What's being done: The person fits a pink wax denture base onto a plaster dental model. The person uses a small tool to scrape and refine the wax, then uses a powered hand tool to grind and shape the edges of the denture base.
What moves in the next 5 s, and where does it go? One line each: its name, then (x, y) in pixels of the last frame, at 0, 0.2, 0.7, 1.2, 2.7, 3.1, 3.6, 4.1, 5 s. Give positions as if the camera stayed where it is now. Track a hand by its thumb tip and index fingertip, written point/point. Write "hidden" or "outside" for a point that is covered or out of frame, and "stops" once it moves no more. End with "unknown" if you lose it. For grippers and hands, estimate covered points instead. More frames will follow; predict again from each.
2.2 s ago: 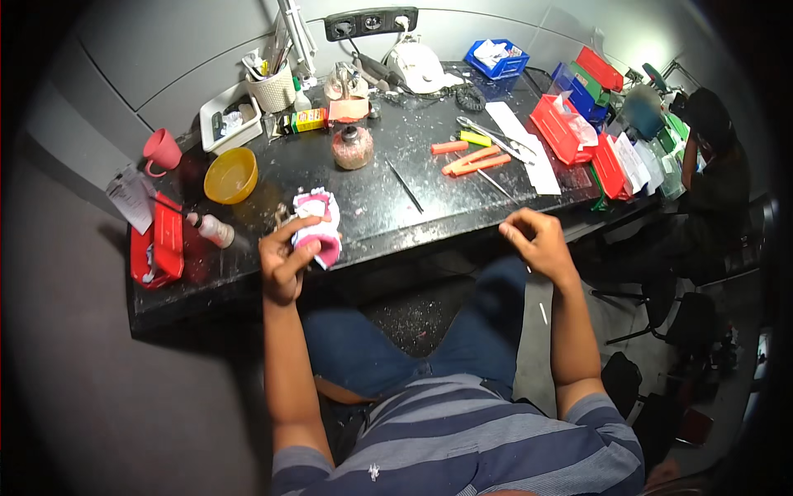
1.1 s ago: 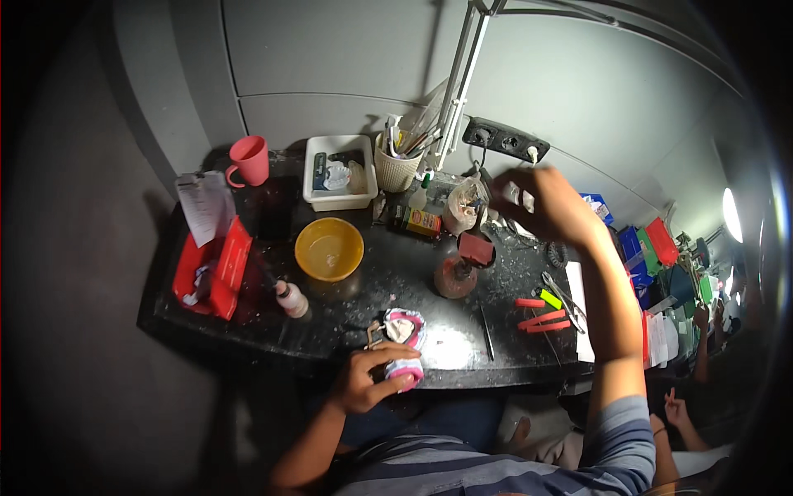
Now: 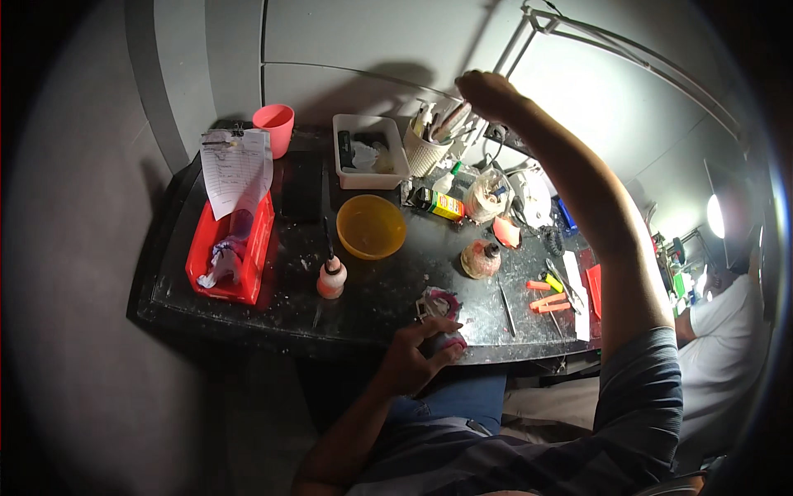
white plaster upper dental model on brass hinge: (447, 346) (440, 343) (414, 365) (480, 408) (434, 438) (429, 433) (412, 425) stops
pink wax denture base: (451, 348) (445, 346) (415, 365) (483, 414) (442, 440) (445, 441) (520, 427) (532, 428) (534, 359)
slim wax knife: (452, 119) (490, 103) (559, 356) (512, 410) hidden hidden (546, 415) (557, 415) (531, 400)
left hand: (457, 352)/(457, 329) (449, 347)/(450, 326) (413, 365)/(416, 340) (469, 407)/(476, 392) (431, 426)/(442, 421) (421, 419)/(437, 415) (396, 405)/(423, 404) stops
right hand: (469, 89)/(463, 89) (522, 102)/(519, 97) (588, 330)/(582, 334) (484, 424)/(498, 405) (445, 440)/(454, 429) (450, 450)/(458, 439) (519, 417)/(524, 413) (531, 418)/(538, 412) (530, 370)/(532, 366)

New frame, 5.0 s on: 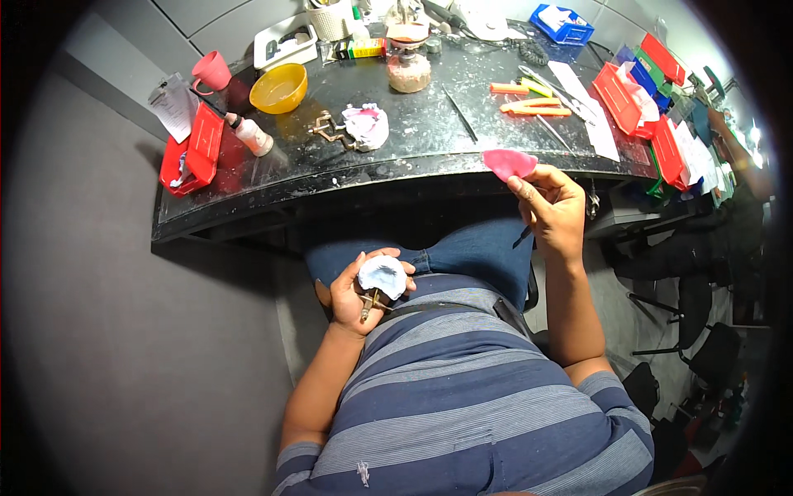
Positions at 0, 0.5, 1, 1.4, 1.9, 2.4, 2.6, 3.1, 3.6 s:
white plaster upper dental model on brass hinge: (382, 277) (381, 277) (375, 276) (400, 207) (428, 138) (423, 120) (419, 116) stops
pink wax denture base: (509, 164) (507, 165) (500, 163) (512, 151) (531, 148) (535, 147) (523, 148) (511, 139) (521, 135)
slim wax knife: (528, 228) (529, 230) (523, 234) (528, 233) (545, 231) (547, 227) (538, 226) (513, 226) (489, 227)
left hand: (356, 252)/(396, 251) (354, 251)/(394, 250) (347, 248)/(389, 245) (366, 180)/(416, 183) (424, 135)/(433, 126) (416, 119)/(403, 107) (421, 120)/(403, 102) (397, 137)/(386, 109) (361, 137)/(332, 112)
right hand: (511, 181)/(515, 177) (509, 182)/(514, 177) (510, 180)/(510, 178) (522, 164)/(515, 165) (537, 163)/(533, 166) (539, 162)/(534, 163) (529, 162)/(524, 165) (519, 143)/(514, 151) (472, 209)/(451, 246)

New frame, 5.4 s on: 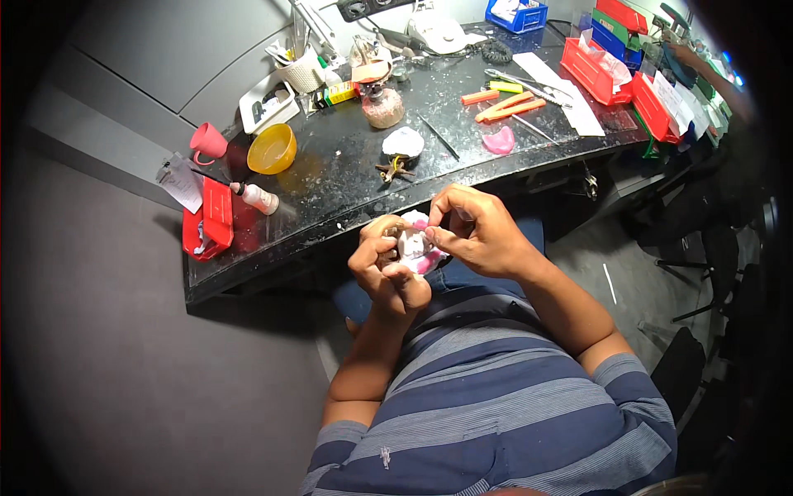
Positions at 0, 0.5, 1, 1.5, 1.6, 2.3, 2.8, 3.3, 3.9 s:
plaster lower dental model with pink wax and brass hinge: (419, 244) (432, 260) (435, 273) (434, 273) (433, 273) (434, 277) (443, 290) (436, 293) (370, 357)
slim wax knife: hidden hidden hidden hidden hidden hidden (498, 265) (478, 304) (384, 361)
left hand: (404, 270)/(390, 237) (352, 264)/(397, 218) (363, 224)/(411, 224) (364, 223)/(410, 223) (363, 223)/(408, 223) (364, 223)/(409, 225) (368, 255)/(431, 241) (359, 250)/(422, 241) (320, 307)/(362, 310)
right hand: (432, 240)/(440, 223) (442, 283)/(433, 267) (436, 285)/(431, 272) (437, 287)/(432, 274) (436, 287)/(432, 274) (440, 287)/(431, 274) (477, 308)/(463, 289) (476, 316)/(455, 299) (395, 367)/(381, 353)

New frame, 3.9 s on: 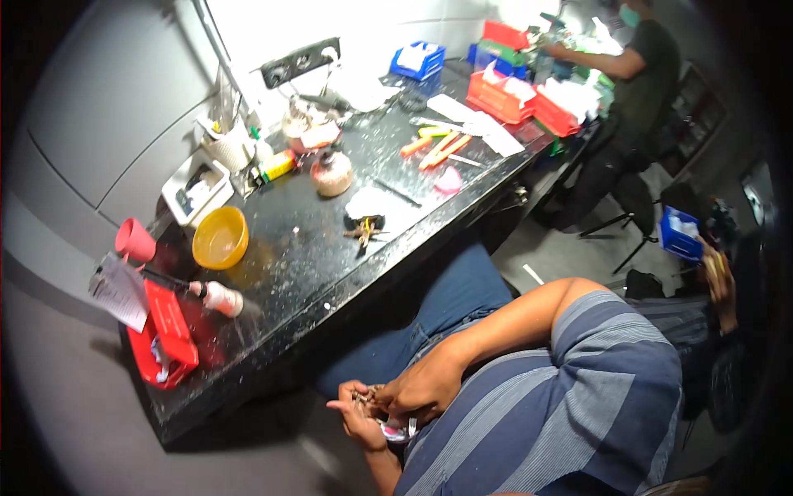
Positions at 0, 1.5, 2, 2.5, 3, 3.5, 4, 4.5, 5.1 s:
plaster lower dental model with pink wax and brass hinge: (394, 429) (362, 422) (364, 427) (376, 425) (384, 419) (390, 414) (396, 407) (413, 406) (424, 405)
slim wax knife: (411, 425) (369, 418) (371, 421) (378, 418) (391, 405) hidden hidden hidden hidden
left hand: (320, 403)/(362, 389) (296, 390)/(325, 386) (302, 395)/(329, 390) (310, 392)/(344, 389) (311, 381)/(338, 383) (312, 373)/(341, 378) (328, 360)/(353, 366) (348, 360)/(370, 363) (374, 353)/(387, 358)
right hand: (426, 424)/(404, 420) (378, 431)/(382, 415) (383, 432)/(386, 417) (387, 430)/(390, 412) (414, 423)/(395, 409) (420, 410)/(398, 402) (433, 403)/(416, 394) (447, 396)/(431, 387) (448, 398)/(433, 386)

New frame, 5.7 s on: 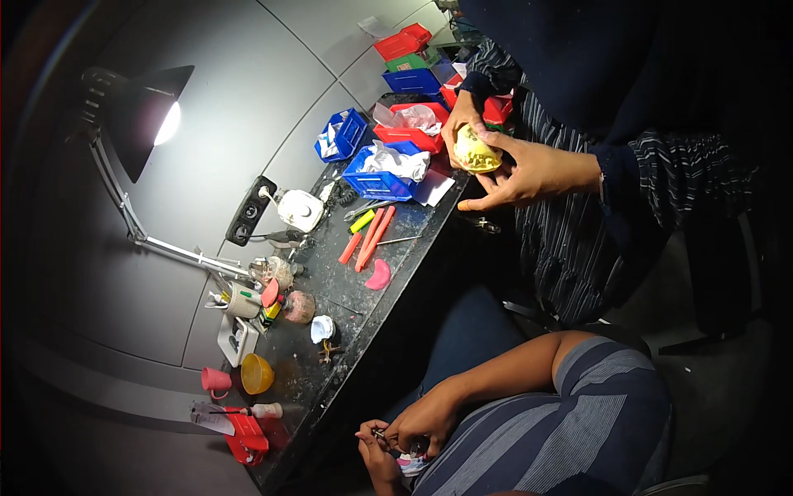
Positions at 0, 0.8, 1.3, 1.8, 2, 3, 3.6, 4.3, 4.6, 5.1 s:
plaster lower dental model with pink wax and brass hinge: (411, 463) (410, 462) (412, 462) (416, 460) (418, 459) (420, 457) (423, 456) (421, 458) (381, 432) (384, 415)
left hand: (352, 432)/(385, 427) (353, 432)/(382, 424) (354, 431)/(385, 426) (359, 427)/(388, 422) (365, 423)/(393, 419) (366, 423)/(395, 418) (373, 420)/(398, 416) (370, 421)/(395, 415) (325, 418)/(352, 408) (357, 405)/(369, 399)
right hand: (436, 455)/(420, 446) (436, 454)/(418, 446) (436, 454)/(421, 446) (439, 457)/(420, 449) (443, 451)/(427, 448) (444, 447)/(426, 446) (449, 449)/(424, 450) (444, 446)/(422, 446) (419, 419)/(398, 409) (404, 399)/(394, 390)

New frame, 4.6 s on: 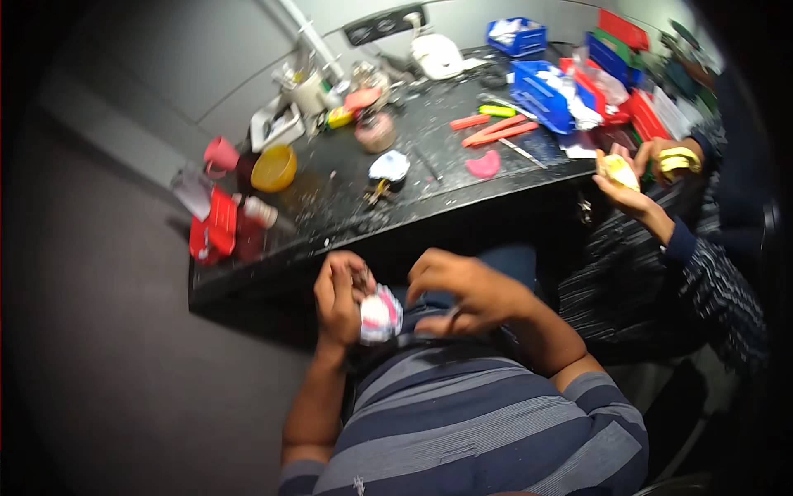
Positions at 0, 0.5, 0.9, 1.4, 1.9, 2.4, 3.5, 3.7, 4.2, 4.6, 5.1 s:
plaster lower dental model with pink wax and brass hinge: (378, 314) (395, 298) hidden hidden hidden (404, 284) (406, 297) (407, 299) (408, 311) (409, 296) (405, 310)
slim wax knife: hidden (447, 292) (420, 282) hidden hidden hidden hidden hidden hidden hidden hidden
left hand: (333, 262)/(364, 269) (379, 270)/(388, 271) (423, 282)/(412, 278) (415, 285)/(406, 277) (414, 279)/(403, 275) (407, 275)/(397, 271) (417, 284)/(400, 278) (420, 292)/(400, 282) (408, 301)/(377, 264) (417, 290)/(383, 254) (395, 265)/(379, 244)
right hand: (428, 327)/(417, 303) (420, 295)/(416, 280) (415, 298)/(415, 288) (411, 297)/(413, 288) (406, 294)/(408, 286) (398, 294)/(405, 283) (406, 298)/(406, 289) (403, 303)/(405, 293) (401, 309)/(403, 306) (399, 299)/(410, 301) (407, 304)/(404, 278)

